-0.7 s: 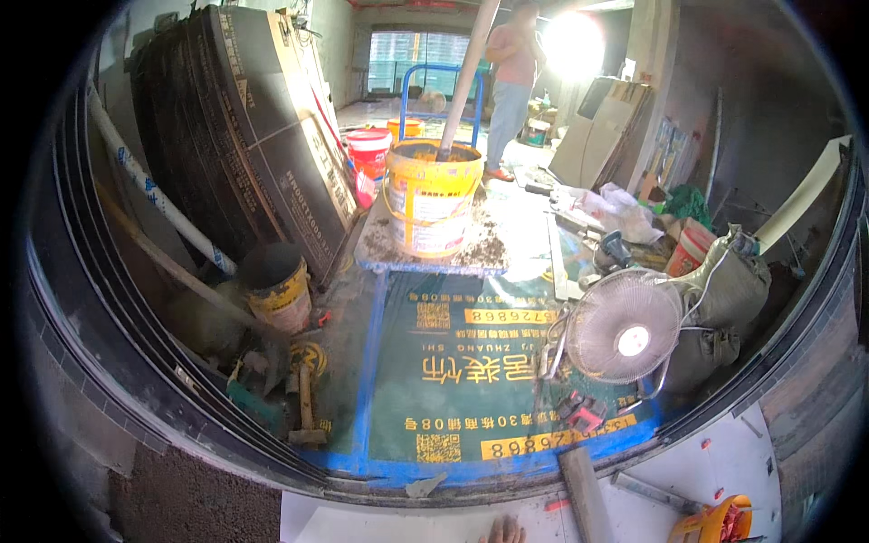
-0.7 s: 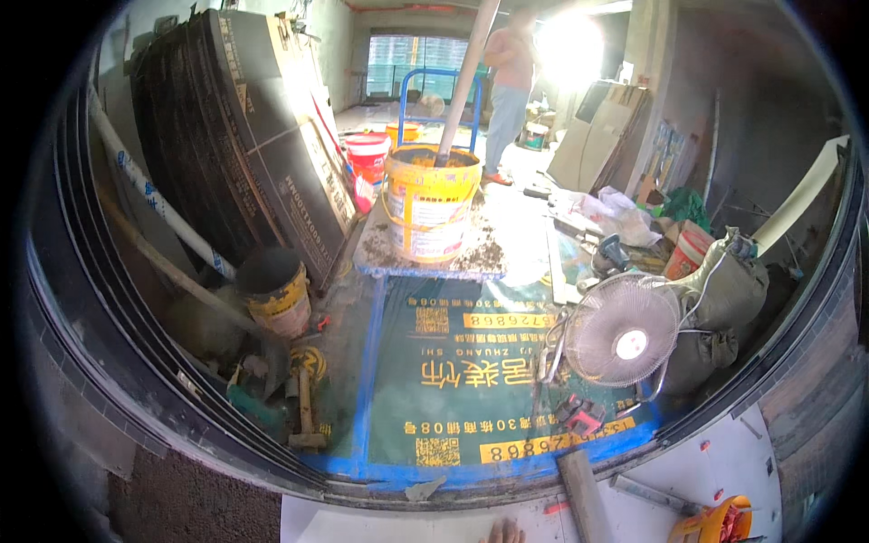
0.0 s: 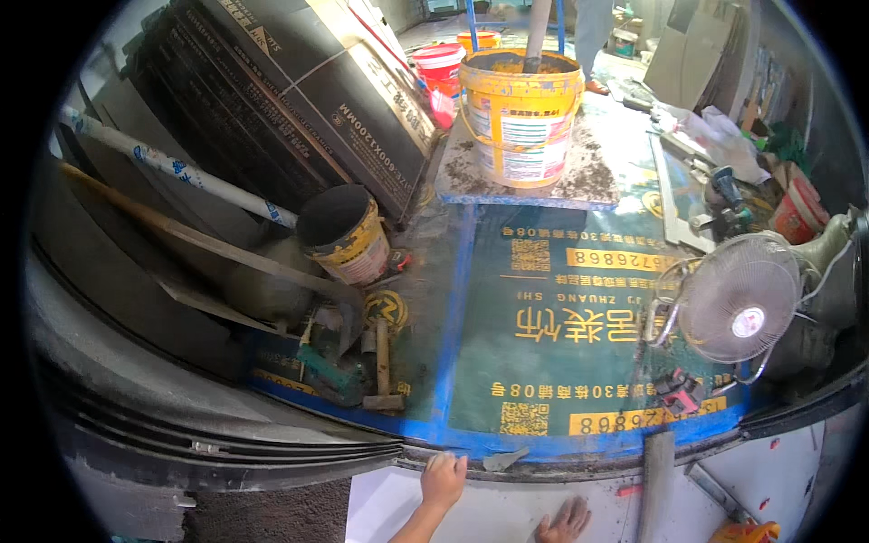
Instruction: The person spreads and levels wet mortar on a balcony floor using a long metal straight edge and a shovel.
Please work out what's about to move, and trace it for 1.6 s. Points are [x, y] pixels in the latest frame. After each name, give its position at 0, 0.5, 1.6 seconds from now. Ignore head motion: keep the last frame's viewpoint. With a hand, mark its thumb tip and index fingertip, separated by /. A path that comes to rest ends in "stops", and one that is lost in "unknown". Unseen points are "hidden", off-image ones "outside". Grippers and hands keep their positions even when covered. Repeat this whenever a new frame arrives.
left hand: [463, 462]/[455, 463] [470, 359]/[445, 343] [417, 276]/[409, 257]
right hand: [546, 516]/[570, 498] [546, 520]/[570, 501] [520, 401]/[548, 381]

